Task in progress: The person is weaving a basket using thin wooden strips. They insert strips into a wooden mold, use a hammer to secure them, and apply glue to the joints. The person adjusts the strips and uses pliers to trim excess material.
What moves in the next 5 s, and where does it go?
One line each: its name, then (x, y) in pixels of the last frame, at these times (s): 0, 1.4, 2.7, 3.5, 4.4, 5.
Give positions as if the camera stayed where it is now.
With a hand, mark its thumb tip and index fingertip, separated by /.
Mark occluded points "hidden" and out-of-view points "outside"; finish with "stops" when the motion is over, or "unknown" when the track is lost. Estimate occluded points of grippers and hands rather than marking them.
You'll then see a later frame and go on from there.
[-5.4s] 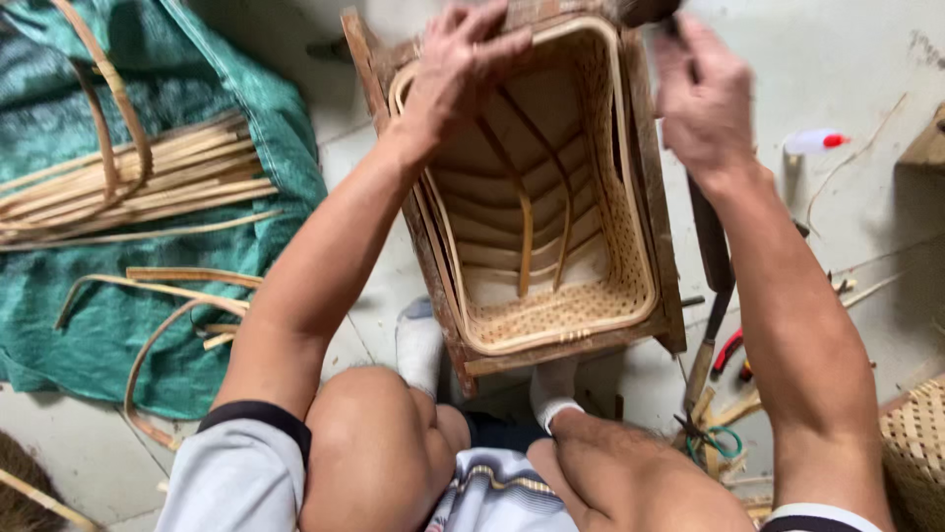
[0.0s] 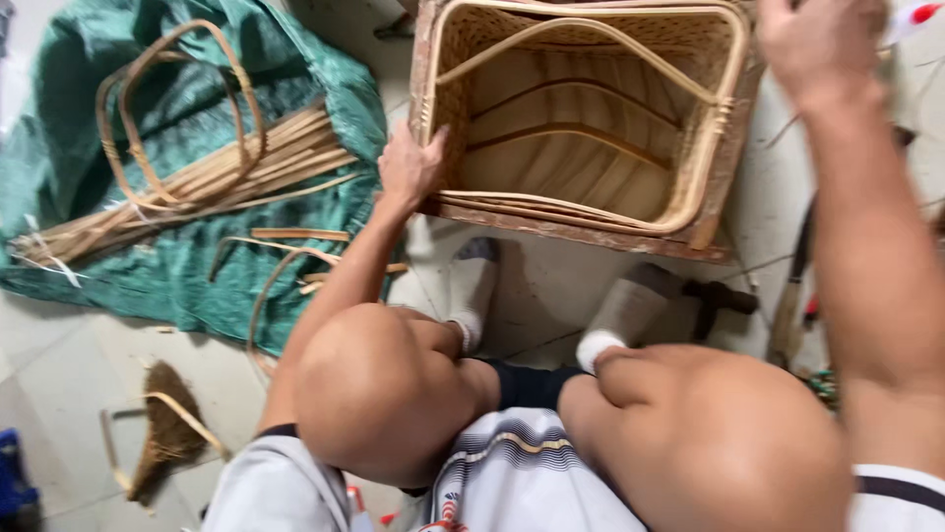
wooden mold frame with woven basket: (579, 118) (566, 133) (590, 129) (604, 100) (544, 120) (544, 120)
dark-handled hammer: (706, 318) (706, 318) (766, 336) (364, 111) (814, 237) (816, 296)
left hand: (447, 126)/(411, 115) (457, 42)/(453, 19) (426, 150)/(401, 134) (422, 154)/(397, 135) (461, 73)/(453, 50) (561, 142)/(573, 125)
right hand: (743, 5)/(755, 7) (605, 45)/(621, 33) (741, 347)/(756, 333) (412, 123)/(408, 100) (823, 263)/(831, 244) (811, 317)/(802, 310)

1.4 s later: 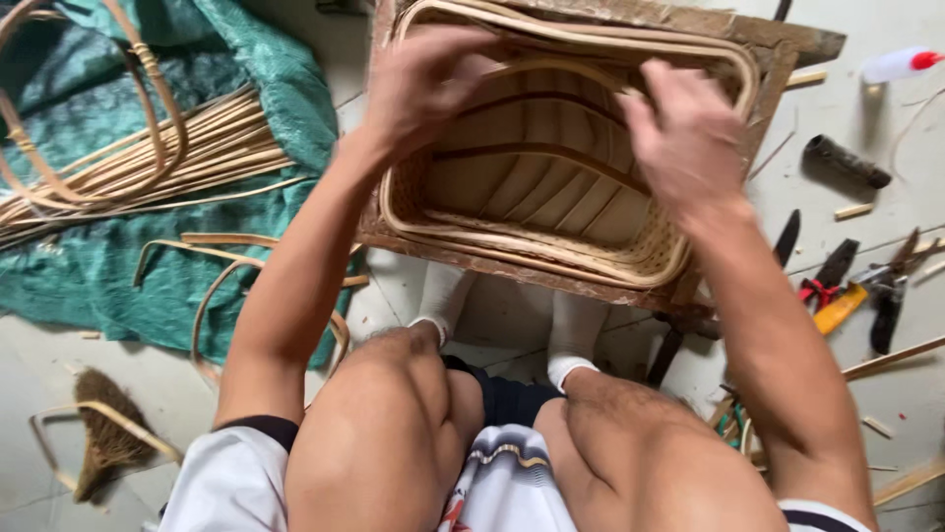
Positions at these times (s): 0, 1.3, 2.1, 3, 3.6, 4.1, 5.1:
wooden mold frame with woven basket: (561, 155) (580, 147) (602, 125) (543, 146) (543, 146) (536, 150) (574, 151)
dark-handled hammer: (672, 343) (733, 373) (370, 158) (813, 323) (797, 363) (780, 274) (721, 337)
left hand: (469, 67)/(463, 37) (414, 167)/(385, 147) (409, 171)/(381, 149) (479, 114)/(473, 89) (573, 189)/(589, 175) (573, 297)/(573, 263) (568, 55)/outside
right hand: (635, 99)/(651, 87) (706, 375)/(718, 360) (414, 159)/(408, 129) (802, 327)/(808, 308) (779, 367)/(769, 355) (757, 275)/(759, 245) (710, 333)/(730, 332)

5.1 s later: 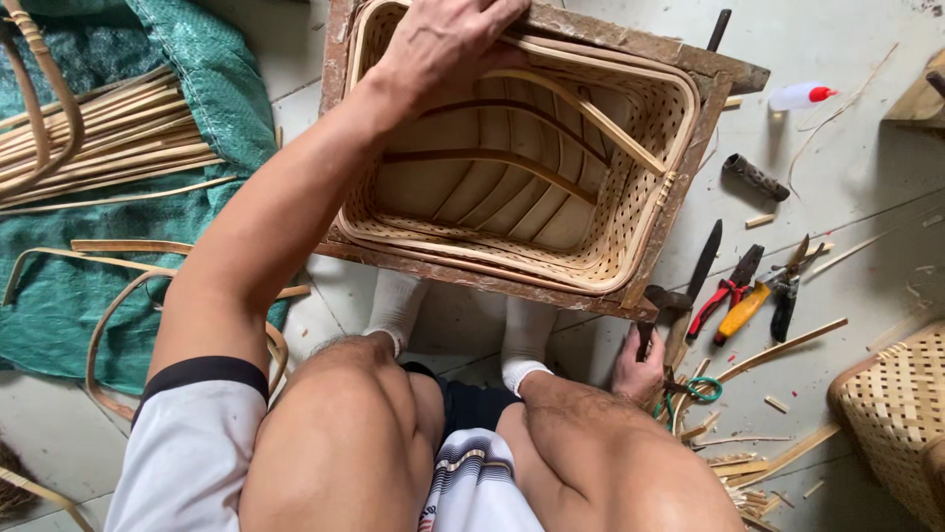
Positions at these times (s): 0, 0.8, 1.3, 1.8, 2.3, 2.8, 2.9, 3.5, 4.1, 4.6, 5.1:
wooden mold frame with woven basket: (517, 155) (518, 139) (497, 153) (497, 153) (497, 153) (497, 153) (497, 153) (497, 153) (497, 153) (497, 153) (489, 149)
dark-handled hammer: (647, 332) (640, 365) (640, 365) (640, 365) (640, 365) (635, 347) (652, 348) outside (269, 1) outside (780, 36)
left hand: (515, 60)/outside (488, 41)/outside (448, 25)/(450, 41) (455, 27)/(447, 40) (447, 45)/(434, 56) (442, 40)/(436, 50) (454, 33)/(446, 50) (449, 24)/(452, 40) (447, 36)/(450, 34) (458, 59)/(460, 50) (578, 97)/(530, 22)
right hand: (636, 329)/(651, 327) (555, 30)/(529, 47) (544, 62)/(521, 64) (534, 63)/(525, 83) (667, 157)/(649, 154) (620, 336)/(644, 324) (639, 344)/(652, 336) (387, 3)/outside (372, 11)/outside outside (820, 26)/outside

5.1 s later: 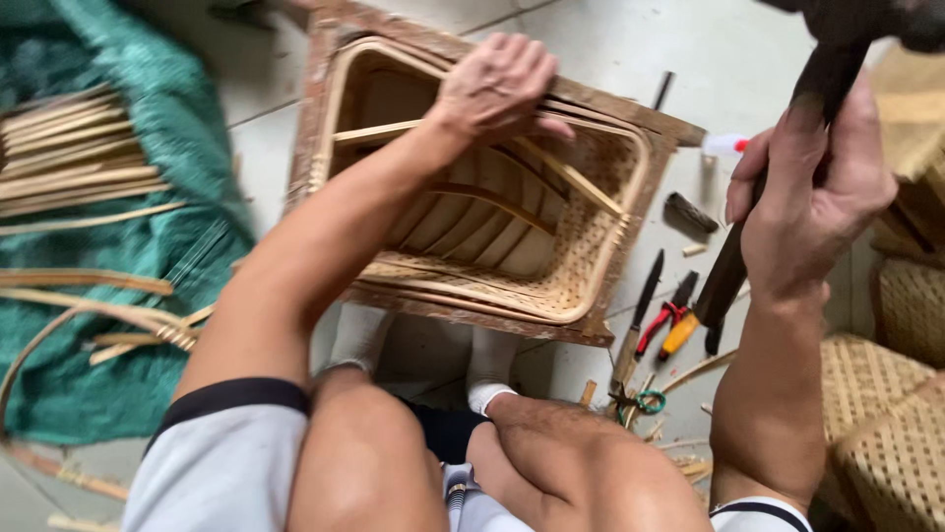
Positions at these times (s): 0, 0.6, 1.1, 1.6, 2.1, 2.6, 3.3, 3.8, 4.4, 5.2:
wooden mold frame with woven basket: (475, 177) (480, 184) (507, 168) (496, 172) (480, 193) (521, 205) (537, 225) (495, 190) (476, 194) (479, 182)
dark-handled hammer: (797, 126) (747, 289) (734, 342) (606, 338) (573, 357) stops
thin bamboo strip: hidden hidden hidden hidden hidden (632, 404) (585, 384) (838, 384) (508, 164) (483, 180)
right hand: (796, 111)/(818, 48) (747, 271)/(751, 240) (728, 326)/(716, 331) (596, 338)/(610, 329) (605, 364)/(616, 352) (668, 390)/(667, 389) (598, 398)/(602, 399) (783, 369)/(774, 362) (420, 113)/(408, 104) (377, 172)/(357, 154)

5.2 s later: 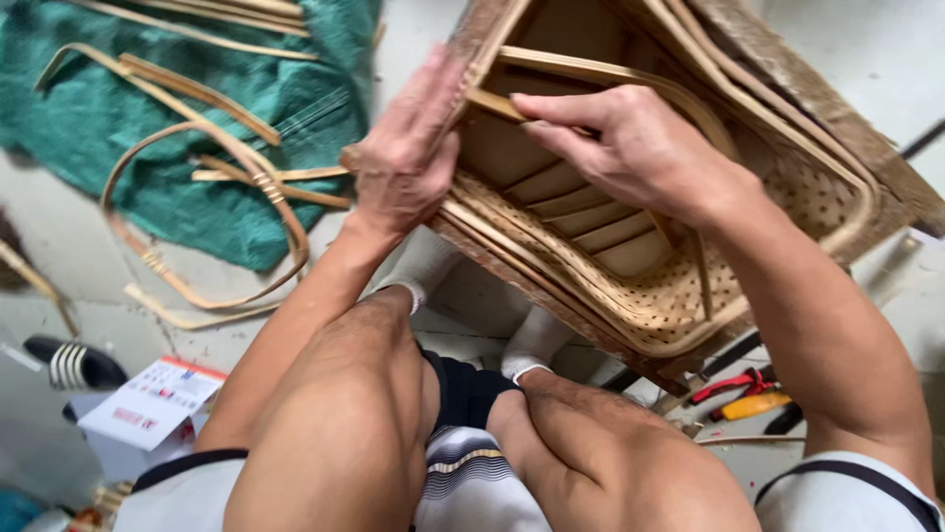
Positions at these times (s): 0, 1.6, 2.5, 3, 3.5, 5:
wooden mold frame with woven basket: (635, 170) (589, 174) (618, 198) (620, 182) (634, 187) (634, 164)
thin bamboo strip: (628, 155) (665, 171) stops
flat bamboo strip: hidden (622, 440) (605, 172) (600, 173) (615, 193) (639, 197)
left hand: (447, 125)/(456, 63) (468, 169)/(471, 122) (450, 148)/(416, 92) (447, 137)/(418, 80) (442, 142)/(458, 109) (754, 129)/(756, 5)
right hand: (537, 131)/(520, 98) (670, 439)/(658, 435) (520, 129)/(508, 88) (512, 142)/(492, 97) (497, 161)/(483, 128) (851, 357)/(897, 339)

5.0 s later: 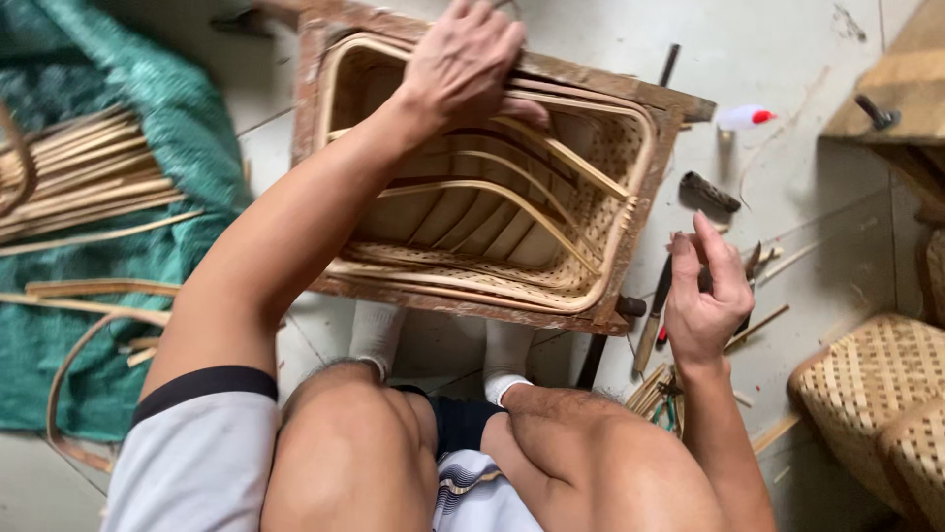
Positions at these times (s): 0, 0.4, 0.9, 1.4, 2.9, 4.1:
wooden mold frame with woven basket: (484, 174) (481, 182) (491, 183) (509, 220) (510, 195) (442, 198)
left hand: (541, 114)/(497, 38) (537, 108)/(497, 49) (541, 121)/(508, 47) (422, 150)/(431, 118) (515, 310)/(517, 268) (353, 104)/(264, 48)
right hand: (681, 241)/(698, 213) (601, 167)/(628, 119) (592, 134)/(615, 55) (752, 340)/(745, 341) outside/(561, 466) (422, 25)/(481, 6)

